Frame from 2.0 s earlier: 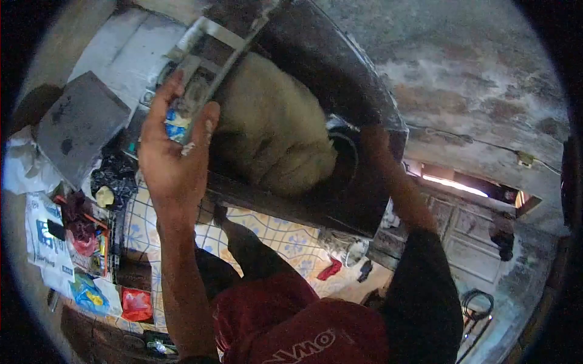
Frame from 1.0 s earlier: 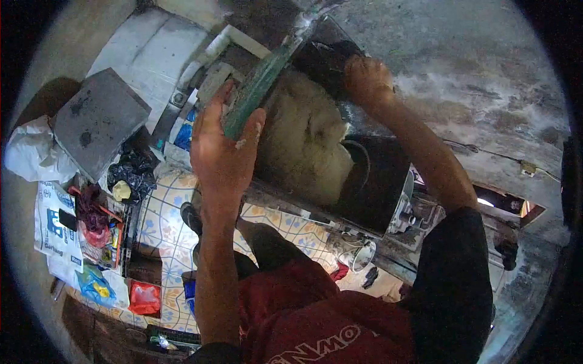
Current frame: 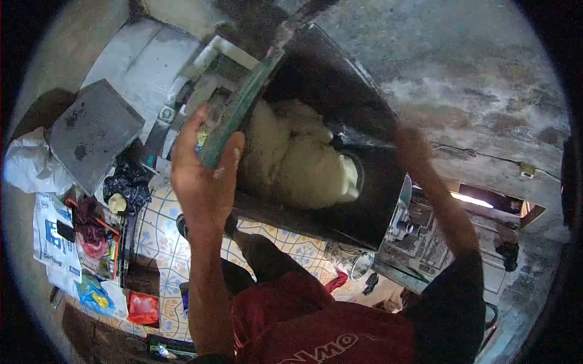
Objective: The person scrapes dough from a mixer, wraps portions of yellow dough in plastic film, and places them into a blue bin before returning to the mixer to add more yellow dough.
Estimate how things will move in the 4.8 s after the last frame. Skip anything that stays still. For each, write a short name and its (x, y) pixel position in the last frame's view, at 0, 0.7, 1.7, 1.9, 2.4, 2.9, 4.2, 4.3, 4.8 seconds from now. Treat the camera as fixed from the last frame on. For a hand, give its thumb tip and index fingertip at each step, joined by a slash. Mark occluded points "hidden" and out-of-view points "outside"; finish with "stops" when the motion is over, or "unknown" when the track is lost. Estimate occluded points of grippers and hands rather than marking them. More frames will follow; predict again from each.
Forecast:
metal dough scraper: (386, 127) (391, 150) (387, 210) (387, 210) (385, 211) (374, 184) (401, 184) (404, 180) (380, 145)
left hand: (232, 138)/(201, 110) (233, 139)/(204, 113) (234, 139)/(222, 116) (234, 138)/(221, 115) (235, 140)/(216, 116) (232, 142)/(210, 118) (216, 136)/(200, 120) (221, 135)/(205, 122) (218, 137)/(206, 127)
right hand: (397, 138)/(397, 135) (402, 168)/(404, 165) (391, 222)/(392, 214) (390, 222)/(391, 216) (389, 222)/(389, 216) (373, 199)/(376, 192) (410, 206)/(413, 200) (414, 201)/(415, 196) (395, 164)/(395, 153)

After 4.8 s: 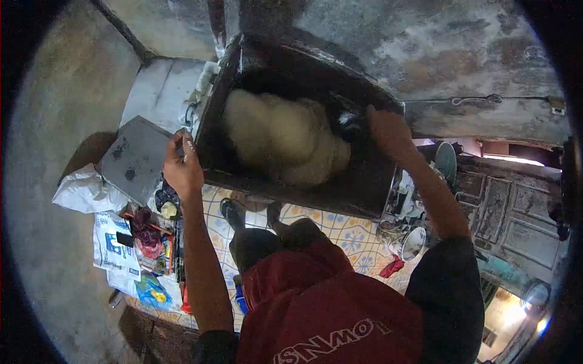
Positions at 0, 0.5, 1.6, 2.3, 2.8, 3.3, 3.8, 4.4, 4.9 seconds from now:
metal dough scraper: (353, 107) (344, 148) (352, 108) (390, 138) (270, 213) (186, 229) (164, 248) (160, 237) hidden
left hand: (186, 138)/(182, 134) (185, 138)/(181, 134) (186, 139)/(182, 134) (187, 139)/(182, 135) (203, 248)/(199, 244) (238, 300)/(240, 299) (243, 307)/(246, 306) (231, 303)/(234, 301) (221, 295)/(224, 293)
right hand: (375, 122)/(373, 111) (371, 155)/(367, 148) (366, 133)/(369, 125) (399, 168)/(401, 172) (280, 249)/(285, 211) (189, 238)/(183, 221) (169, 250)/(162, 241) (163, 243)/(163, 241) (140, 261)/(140, 259)

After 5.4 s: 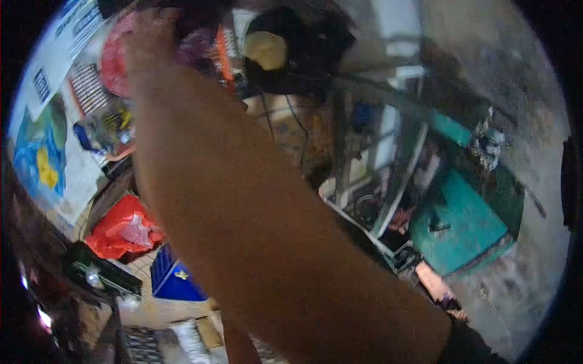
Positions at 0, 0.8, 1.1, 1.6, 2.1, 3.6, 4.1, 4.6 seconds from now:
metal dough scraper: hidden (219, 97) (219, 97) (219, 97) (219, 84) hidden hidden hidden
red plastic plate: (126, 55) (143, 41) (129, 36) (124, 51) stops
maroon cloth: (187, 32) outside outside (169, 23) (168, 29) stops
small white-capped bottle: (138, 126) (138, 126) (138, 126) (138, 126) (138, 126) (138, 126) (134, 134) (240, 33)
left hand: (224, 256)/(225, 251) (231, 257)/(231, 253) (240, 257)/(241, 253) (222, 243)/(221, 237) (186, 162)/(182, 154) (153, 173)/(156, 168) (154, 175)/(154, 170) (158, 98)/(155, 97)
right hand: (144, 44)/(141, 29) (149, 65)/(126, 50) (150, 57)/(125, 48) (152, 58)/(137, 41) (211, 111)/(218, 103) (138, 124)/(127, 113) (138, 145)/(129, 124) (220, 48)/(229, 34)

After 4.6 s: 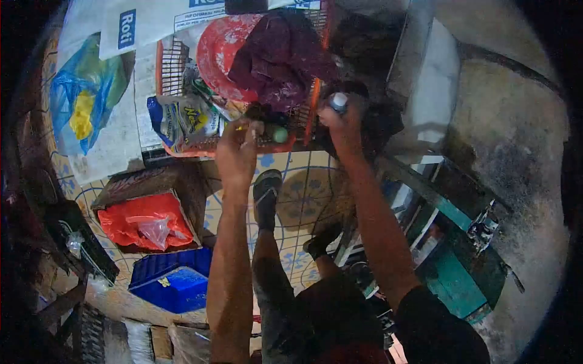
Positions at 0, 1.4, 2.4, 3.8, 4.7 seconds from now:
small white-capped bottle: (339, 103) (294, 75) (255, 68) hidden hidden
blue plastic bin: (173, 282) (173, 282) (173, 282) (174, 272) (171, 262)
left hand: (258, 126)/(251, 122) (259, 95)/(250, 92) (235, 274)/(236, 270) (195, 304)/(202, 303) (160, 278)/(160, 278)
right hand: (323, 110)/(330, 99) (289, 72)/(295, 63) (285, 171)/(293, 169) (171, 261)/(173, 248) (171, 264)/(172, 250)

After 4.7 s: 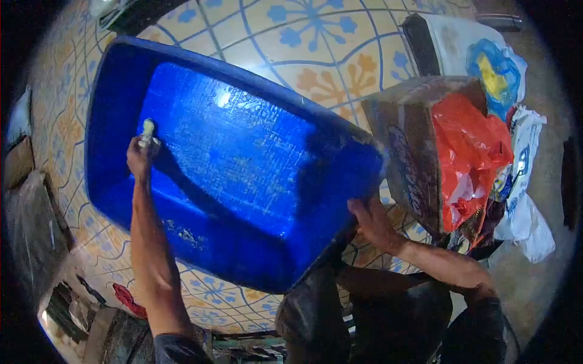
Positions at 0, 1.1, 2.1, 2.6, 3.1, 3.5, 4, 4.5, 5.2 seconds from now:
blue plastic bin: (232, 164) (181, 126) stops
small pale dough lump: (148, 136) (273, 259) (477, 90) (524, 102) hidden hidden (85, 170) (73, 165) (76, 162)
blue plastic bag: (493, 75) (493, 75) (493, 78) (534, 93) hidden hidden (98, 140) (99, 136) (101, 142)
wrapped yellow dough block: (492, 77) (492, 77) (492, 77) (536, 91) hidden hidden (89, 138) (133, 138) hidden
left hand: (148, 139)/(142, 137) (259, 229)/(251, 210) (484, 73)/(467, 72) (523, 85)/(521, 91) unknown
right hand: (352, 199)/(355, 185) (470, 303)/(467, 242) (513, 83)/(514, 79) unknown

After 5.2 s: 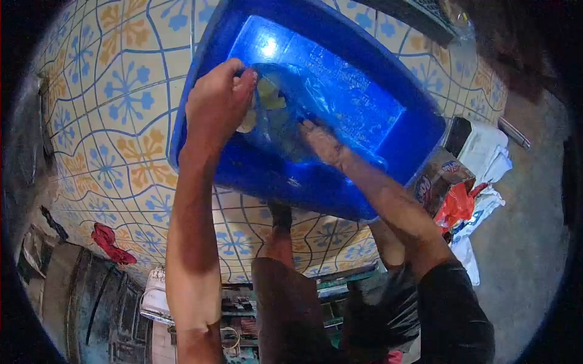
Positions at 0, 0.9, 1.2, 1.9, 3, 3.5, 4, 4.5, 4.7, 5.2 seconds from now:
small pale dough lump: (246, 119) (258, 151) (255, 155) (208, 131) (205, 119) (205, 125) (239, 152) (272, 183) (248, 163) (239, 180)
blue plastic bag: (291, 114) (286, 121) (303, 128) (277, 117) (263, 113) (274, 118) (286, 124) (299, 142) (300, 133) (302, 117)
wrapped yellow dough block: hidden (352, 153) (347, 69) (330, 87) stops
wrapped yellow dough block: hidden hidden hidden (277, 122) hidden (293, 132) (325, 188) (286, 37) stops
left hand: (249, 74)/(242, 75) (269, 123)/(261, 114) (264, 125)/(259, 112) (223, 103)/(219, 99) (205, 84)/(205, 80) (203, 90)/(196, 85) (238, 124)/(231, 114) (267, 156)/(262, 143) (238, 132)/(238, 118) (234, 151)/(238, 134)
right hand: (306, 136)/(296, 123) (362, 170)/(362, 124) (343, 85)/(365, 65) (266, 115)/(269, 101) (247, 117)/(248, 99) (292, 127)/(285, 125) (343, 188)/(325, 160) (330, 60)/(335, 51) (338, 135)/(334, 131) (257, 110)/(250, 99)

